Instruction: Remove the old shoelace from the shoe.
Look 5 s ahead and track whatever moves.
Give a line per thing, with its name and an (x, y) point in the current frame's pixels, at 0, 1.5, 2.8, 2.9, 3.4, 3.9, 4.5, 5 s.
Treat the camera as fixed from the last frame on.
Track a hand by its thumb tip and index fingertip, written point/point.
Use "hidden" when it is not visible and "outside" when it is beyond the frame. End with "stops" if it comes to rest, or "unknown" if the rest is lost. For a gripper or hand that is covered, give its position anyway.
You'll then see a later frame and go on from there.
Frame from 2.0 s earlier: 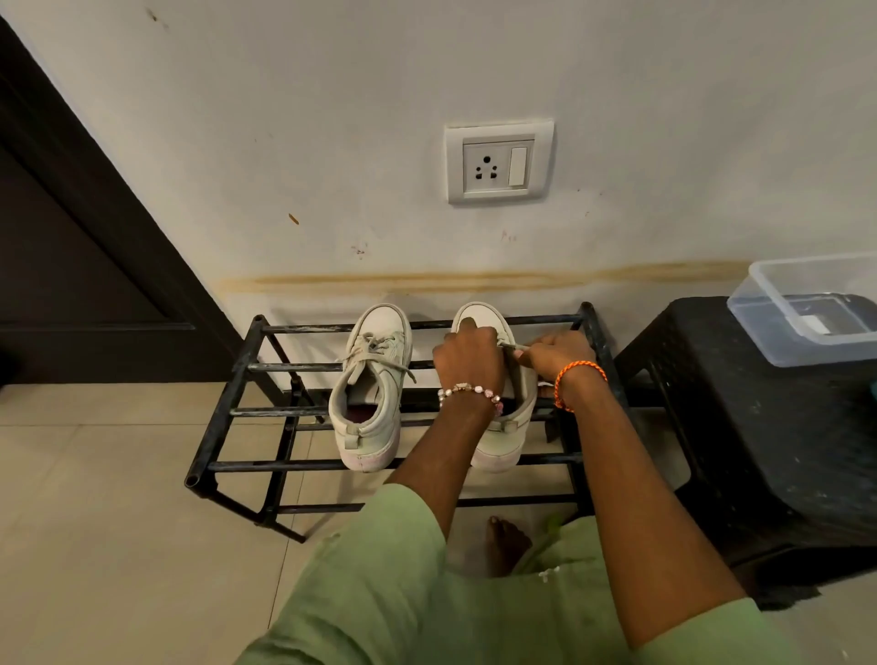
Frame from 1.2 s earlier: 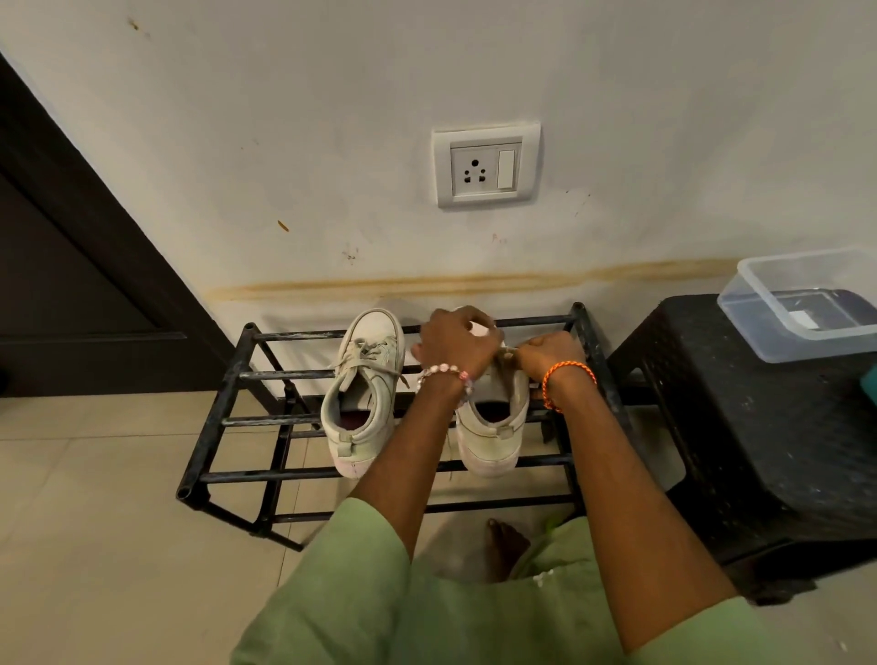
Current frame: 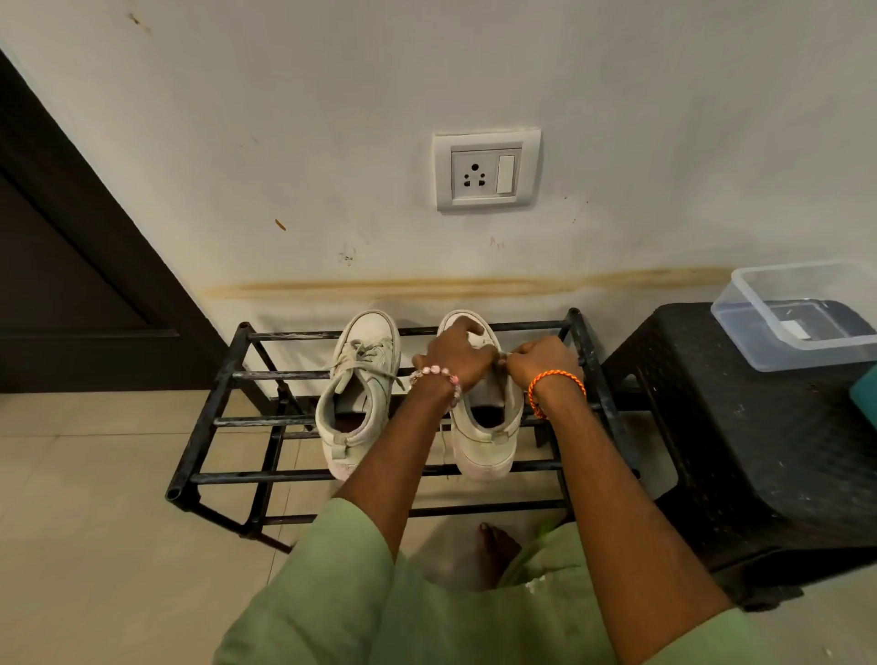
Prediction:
off-white shoelace: (493, 355) (477, 348) (459, 350) (461, 354) (486, 356) (461, 357) (458, 356) (480, 352)
left hand: (496, 345)/(488, 340) (471, 328)/(463, 329) (431, 334)/(439, 330) (436, 344)/(446, 339) (483, 357)/(481, 362) (434, 346)/(396, 318) (466, 388)/(458, 365) (464, 389)/(458, 361)
right hand: (500, 353)/(506, 359) (501, 356)/(502, 363) (493, 364)/(505, 371) (494, 364)/(505, 372) (494, 364)/(507, 376) (493, 364)/(509, 361) (479, 364)/(479, 353) (523, 337)/(521, 338)

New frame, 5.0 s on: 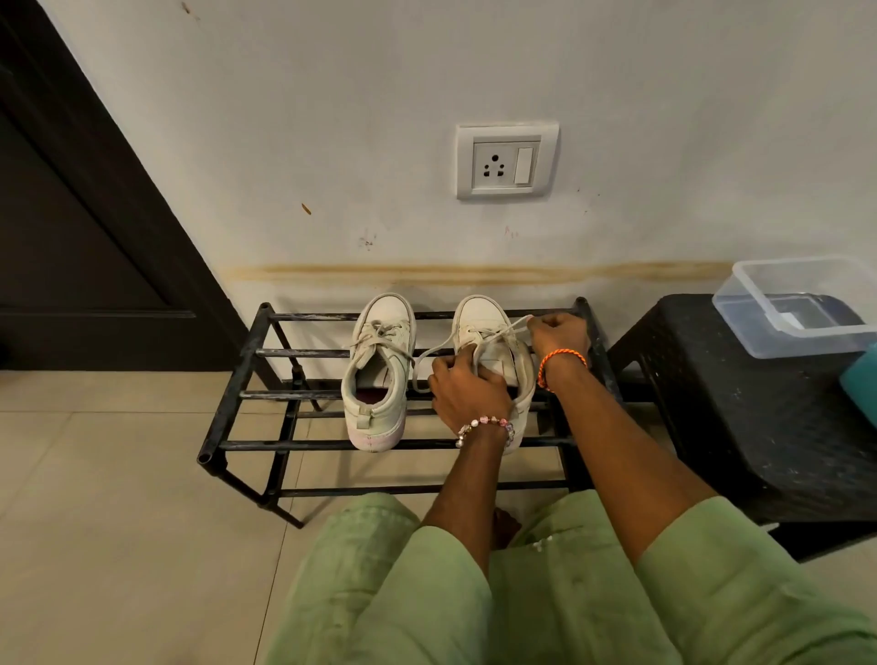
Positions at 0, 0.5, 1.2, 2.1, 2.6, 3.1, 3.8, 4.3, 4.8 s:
right hand: (535, 321)/(532, 322) (495, 340)/(493, 335) (499, 335)/(495, 317) (531, 317)/(530, 308) (496, 342)/(493, 333) (542, 326)/(541, 329) (513, 325)/(509, 321) (513, 327)/(514, 315) (503, 350)/(499, 340)

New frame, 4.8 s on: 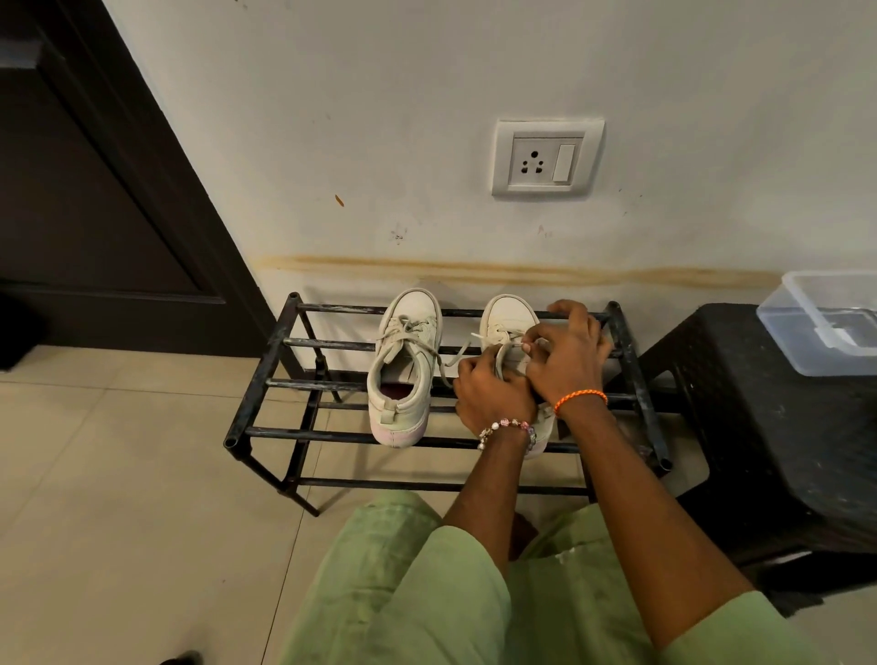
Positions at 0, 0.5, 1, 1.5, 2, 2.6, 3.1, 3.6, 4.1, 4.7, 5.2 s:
off-white shoelace: (510, 340) (544, 351) (522, 342) (532, 340) (508, 333) (530, 343) (523, 333) (530, 344) (522, 344) stops
left hand: (505, 370)/(499, 343) (501, 367)/(493, 342) (515, 350)/(497, 336) (520, 325)/(520, 323) (474, 337)/(484, 331) (517, 332)/(518, 329) (503, 308)/(509, 309) (519, 314)/(520, 325) (520, 341)/(498, 346) (504, 310)/(511, 321) (516, 332)/(506, 335)
right hand: (531, 352)/(528, 343) (582, 353)/(595, 338) (530, 349)/(537, 340) (543, 346)/(538, 340) (541, 347)/(540, 350) (538, 349)/(533, 347) stops

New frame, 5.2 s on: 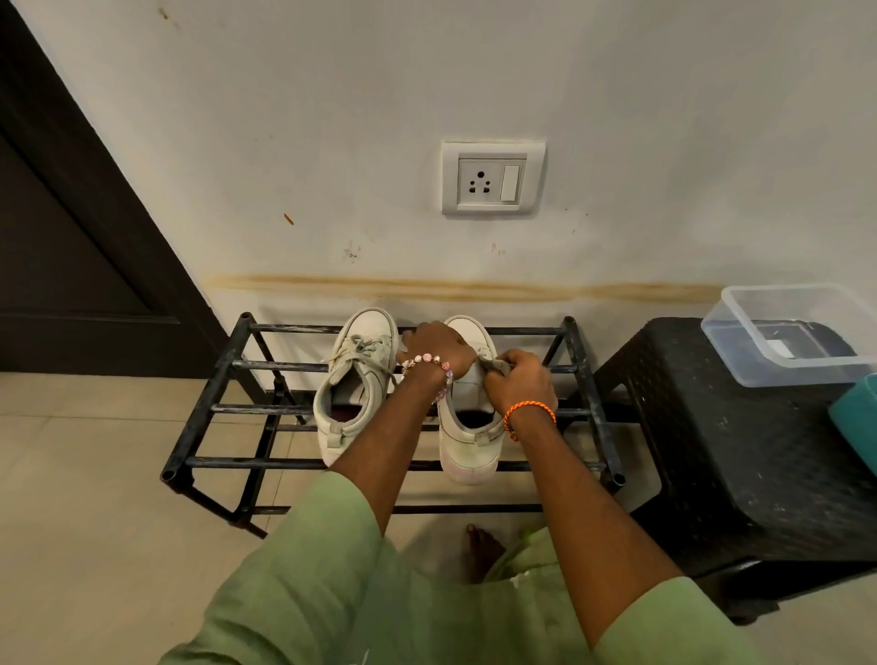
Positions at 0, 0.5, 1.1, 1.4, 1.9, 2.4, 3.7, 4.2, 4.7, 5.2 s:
off-white shoelace: (478, 358) (485, 363) (479, 359) (472, 337) (478, 358) (460, 349) stops
left hand: (471, 350)/(462, 353) (470, 347)/(467, 345) (468, 348)/(461, 354) (456, 310)/(460, 316) (475, 356)/(466, 363) (452, 321)/(451, 333) (473, 368)/(458, 362) (457, 374)/(452, 364) (455, 384)/(448, 361) (455, 385)/(446, 358)
right hand: (487, 369)/(490, 366) (490, 372)/(490, 366) (491, 373)/(491, 367) (490, 374)/(490, 367) (493, 367)/(495, 370) (491, 369)/(491, 372) (477, 371)/(467, 345) (469, 349)/(468, 350) (493, 344)/(477, 331) (476, 346)/(472, 344)

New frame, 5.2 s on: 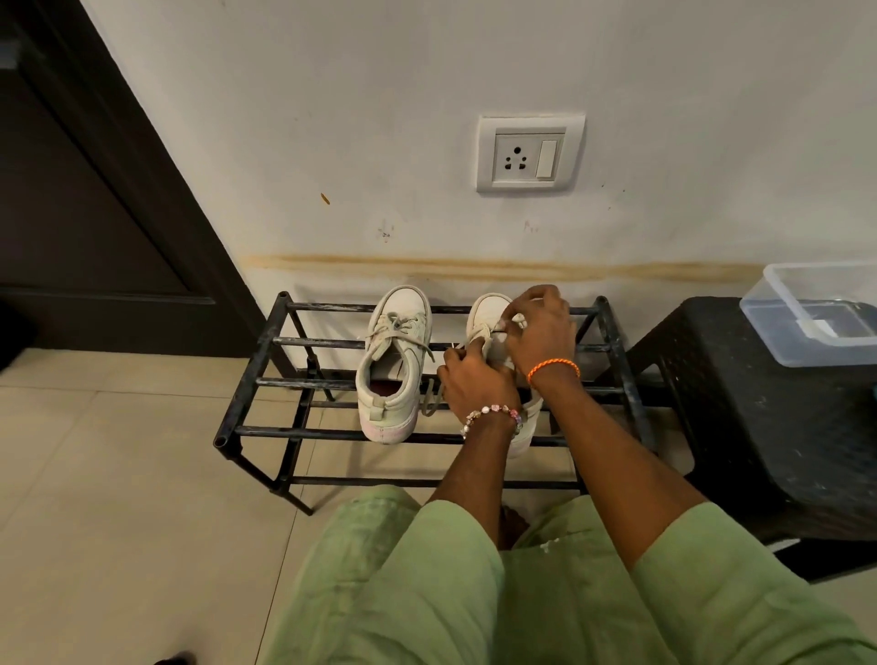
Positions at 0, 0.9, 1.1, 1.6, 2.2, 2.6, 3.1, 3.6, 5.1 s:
off-white shoelace: (495, 330) (491, 336) (494, 317) (488, 338) (512, 310) (490, 336) (510, 321) (494, 335) (511, 334)
right hand: (510, 324)/(506, 322) (499, 331)/(496, 329) (506, 295)/(504, 290) (499, 336)/(498, 338) (532, 292)/(535, 290) (497, 328)/(496, 331) (528, 313)/(528, 312) (499, 336)/(502, 332) (527, 336)/(526, 336)

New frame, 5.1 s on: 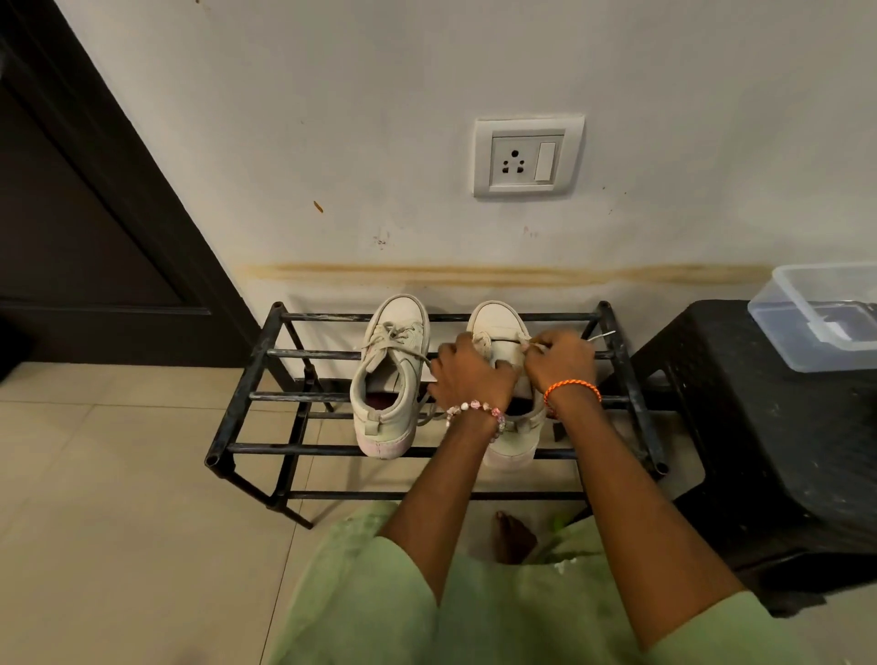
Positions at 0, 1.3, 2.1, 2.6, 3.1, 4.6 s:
off-white shoelace: (513, 341) (516, 340) (516, 338) (516, 313) (516, 337) (516, 323)
left hand: (497, 361)/(471, 333) (518, 335)/(504, 340) (511, 337)/(507, 344) (511, 300)/(518, 296) (515, 341)/(508, 351) (502, 317)/(509, 308)

